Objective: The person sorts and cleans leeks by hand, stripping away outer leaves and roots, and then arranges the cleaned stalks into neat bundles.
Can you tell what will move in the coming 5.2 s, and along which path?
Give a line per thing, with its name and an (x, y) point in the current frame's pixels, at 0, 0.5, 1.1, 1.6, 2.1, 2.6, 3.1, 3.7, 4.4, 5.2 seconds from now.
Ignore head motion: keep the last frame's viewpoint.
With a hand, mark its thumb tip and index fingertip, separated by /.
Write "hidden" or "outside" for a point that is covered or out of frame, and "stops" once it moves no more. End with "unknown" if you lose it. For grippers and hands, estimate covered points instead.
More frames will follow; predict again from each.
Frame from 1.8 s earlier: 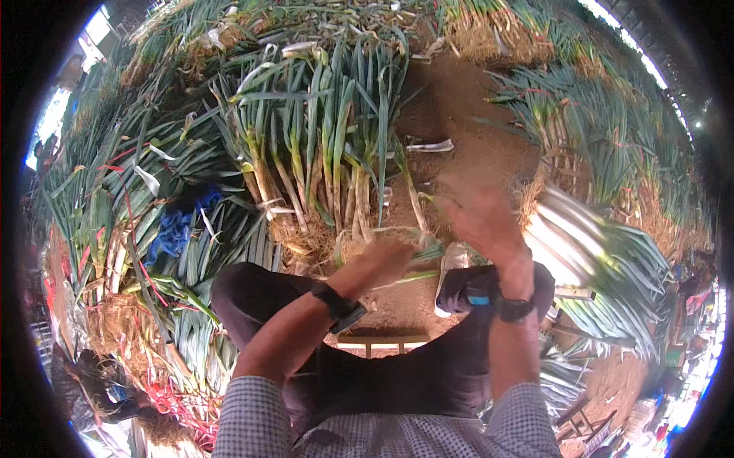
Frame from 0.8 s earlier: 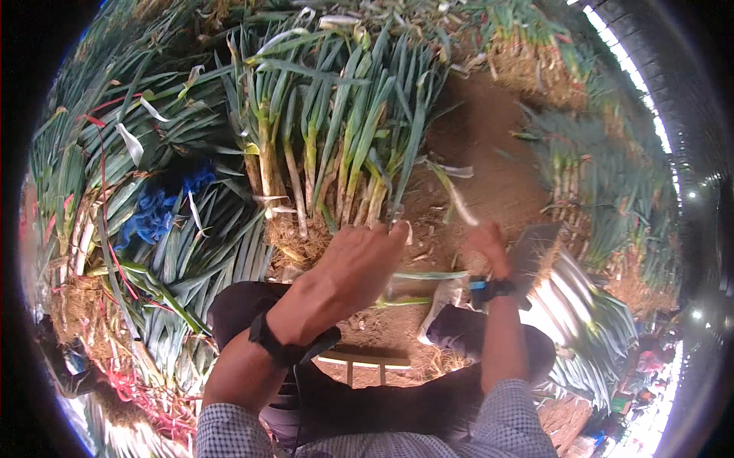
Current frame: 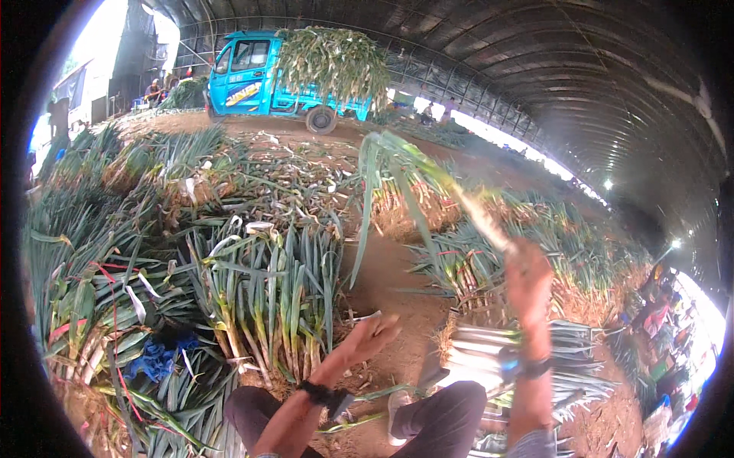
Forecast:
leek with long white stalk: (450, 185) (334, 323) (387, 320) (381, 318) (364, 345) (365, 343) (336, 340) (370, 343) (411, 317) (443, 315)
left hand: (398, 326)/(394, 314) (344, 345)/(347, 351) (383, 328)/(381, 327) (383, 324)/(389, 328) (357, 344)/(362, 354) (346, 343)/(351, 356) (333, 349)/(344, 355) (363, 338)/(366, 343) (400, 333)/(396, 319) (381, 375)/(374, 368)
right hand: (510, 257)/(515, 239) (389, 313)/(387, 305) (389, 308)/(384, 300) (391, 318)/(384, 308) (413, 302)/(405, 284) (399, 301)/(400, 294) (511, 193)/(515, 195) (383, 319)/(383, 314) (423, 290)/(415, 293) (474, 284)/(466, 286)

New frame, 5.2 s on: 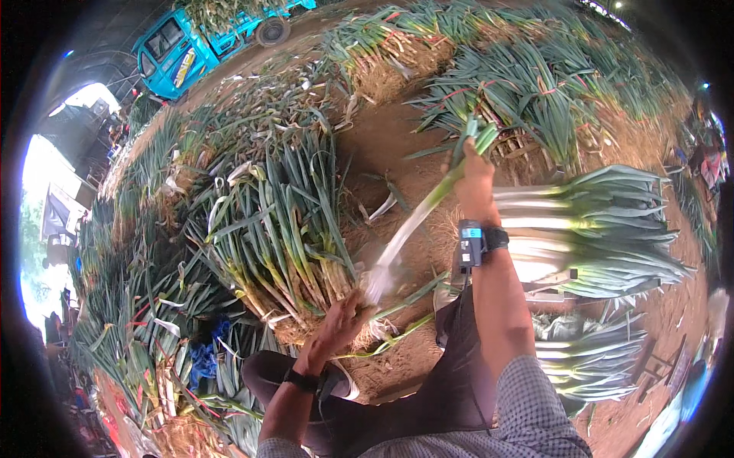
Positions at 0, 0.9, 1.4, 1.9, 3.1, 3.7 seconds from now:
leek with long white stalk: (434, 199) (404, 201) (405, 219) (407, 199) (426, 229) (423, 203)
left hand: (374, 307)/(366, 297) (380, 262)/(377, 243) (333, 243)/(345, 245) (367, 292)/(359, 268) (363, 337)/(362, 346) (385, 281)/(379, 272)
right hand: (469, 136)/(460, 142) (432, 131)/(411, 139) (428, 141)/(424, 151) (436, 123)/(421, 130) (453, 138)/(447, 152) (453, 125)/(442, 139)

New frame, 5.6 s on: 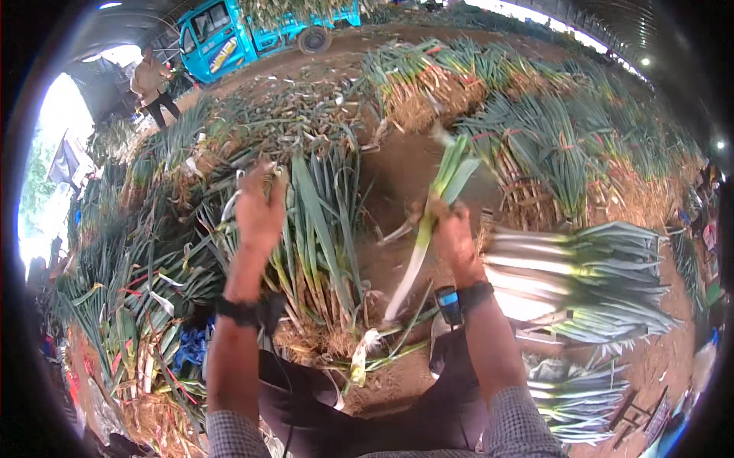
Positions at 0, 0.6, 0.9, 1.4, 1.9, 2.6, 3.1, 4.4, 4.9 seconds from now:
leek with long white stalk: (425, 229) (435, 217) (447, 232) (449, 243) (445, 239) (446, 243) (458, 234) (439, 245) (441, 242)
left hand: (288, 183)/(277, 169) (388, 290)/(382, 275) (371, 293)/(372, 287) (388, 315)/(382, 293) (392, 299)/(390, 287) (379, 282)/(382, 284) (327, 280)/(332, 277) (387, 318)/(385, 308) (397, 322)/(390, 313)
right hand: (432, 192)/(424, 193) (455, 184)/(438, 190) (494, 181)/(470, 187) (506, 179)/(482, 183) (498, 180)/(483, 187) (502, 176)/(476, 176) (529, 177)/(503, 171) (476, 174)/(446, 176) (475, 176)/(444, 178)

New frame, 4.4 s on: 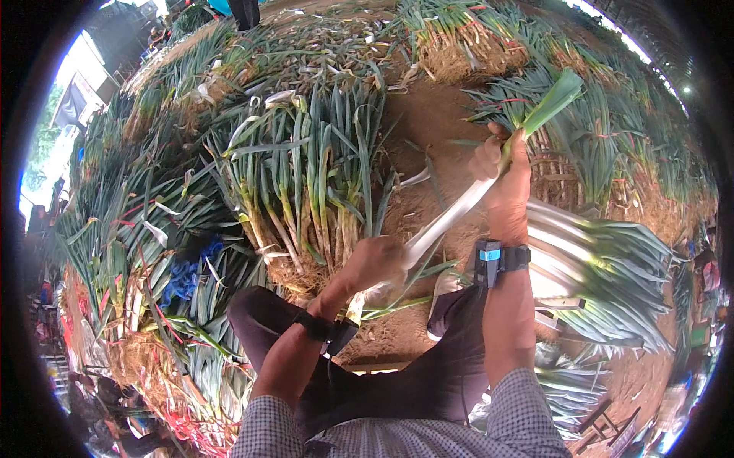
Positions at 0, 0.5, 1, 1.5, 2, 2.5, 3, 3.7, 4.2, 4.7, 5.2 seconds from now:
leek with long white stalk: (470, 197) (474, 194) (470, 194) (476, 204) (477, 204) (473, 204) (474, 199) (480, 199) (484, 207) (509, 216) (505, 230)
left hand: (398, 267)/(398, 256) (409, 273)/(403, 263) (402, 256)/(407, 257) (409, 275)/(403, 275) (397, 258)/(404, 274) (398, 257)/(402, 267) (406, 259)/(411, 262) (413, 255)/(420, 232) (405, 268)/(411, 267) (357, 284)/(357, 277) (383, 317)/(375, 297)
right hand: (525, 130)/(492, 124) (525, 131)/(490, 125) (527, 128)/(489, 117) (508, 129)/(499, 140) (521, 128)/(501, 130) (520, 129)/(506, 130) (528, 126)/(509, 128) (513, 131)/(509, 143) (530, 135)/(517, 125) (547, 152)/(537, 152) (545, 179)/(536, 174)

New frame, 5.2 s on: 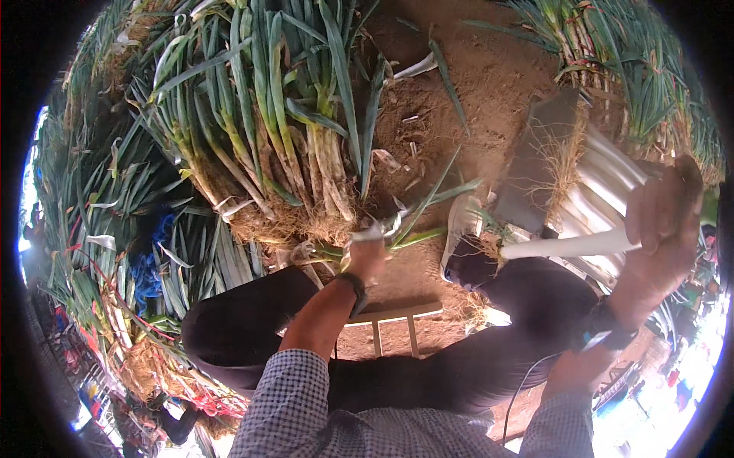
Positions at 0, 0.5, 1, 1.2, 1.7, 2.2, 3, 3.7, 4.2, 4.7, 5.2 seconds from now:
leek with long white stalk: (608, 242) (614, 229) (637, 228) (637, 234) (648, 223) (638, 198) (644, 220) (625, 169) (614, 169) (608, 153) (593, 144)
bunch of leek peelings and scraps: (384, 235) (369, 204) hidden hidden hidden hidden hidden hidden hidden hidden hidden
loose green leek leaves: hidden hidden hidden hidden (405, 134) (395, 200) (386, 140) outside hidden hidden hidden
left hand: (387, 251)/(375, 228) (360, 149)/(357, 143) (337, 133)/(331, 131) (367, 186)/(359, 183) (399, 211)/(393, 207) (370, 255)/(363, 252) (374, 131)/(376, 133) unknown
right hand: (695, 202)/(679, 173) (660, 166)/(643, 150) (661, 161)/(642, 146) (659, 177)/(651, 160) (660, 165)/(648, 152) (633, 129)/(634, 128) (661, 171)/(651, 162) (643, 93)/(612, 102) (694, 135)/(642, 73) (698, 146)/(665, 99) (659, 175)/(642, 105)

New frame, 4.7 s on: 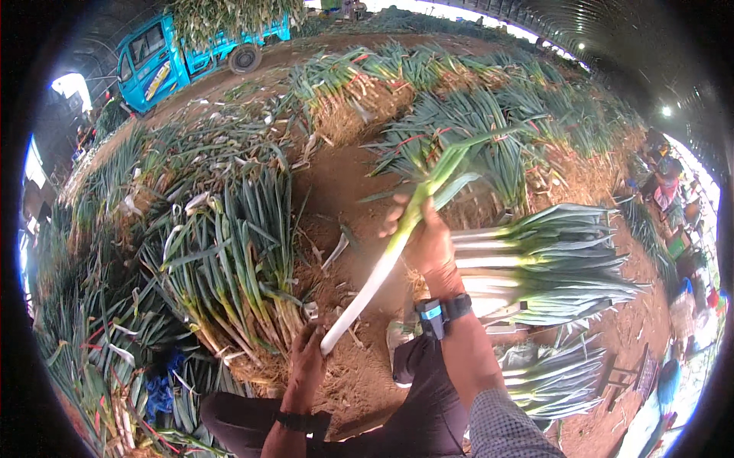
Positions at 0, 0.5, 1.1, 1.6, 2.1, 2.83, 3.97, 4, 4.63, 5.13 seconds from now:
leek with long white stalk: (399, 240) (387, 242) (345, 270) (371, 260) (326, 288) (336, 264) (290, 287) (290, 286) (241, 293) (280, 304)
blue cloth: (158, 395) (158, 395) (158, 395) (158, 395) (158, 395) (158, 395) (168, 389) (168, 381) (224, 284) (244, 287)
left hand: (319, 324)/(328, 325) (339, 343)/(351, 356) (322, 241)/(318, 244) (276, 227)/(282, 228) (259, 215)/(252, 212) (351, 337)/(340, 323) (162, 388)/(165, 391) (163, 382)/(165, 384) (211, 269)/(214, 258) (264, 285)/(275, 273)
right hand: (434, 192)/(400, 194) (388, 233)/(380, 212) (340, 274)/(332, 252) (370, 265)/(356, 250) (327, 301)/(312, 291) (342, 254)/(336, 234) (298, 312)/(303, 306) (295, 310)/(301, 303) (252, 330)/(247, 309) (287, 324)/(292, 340)

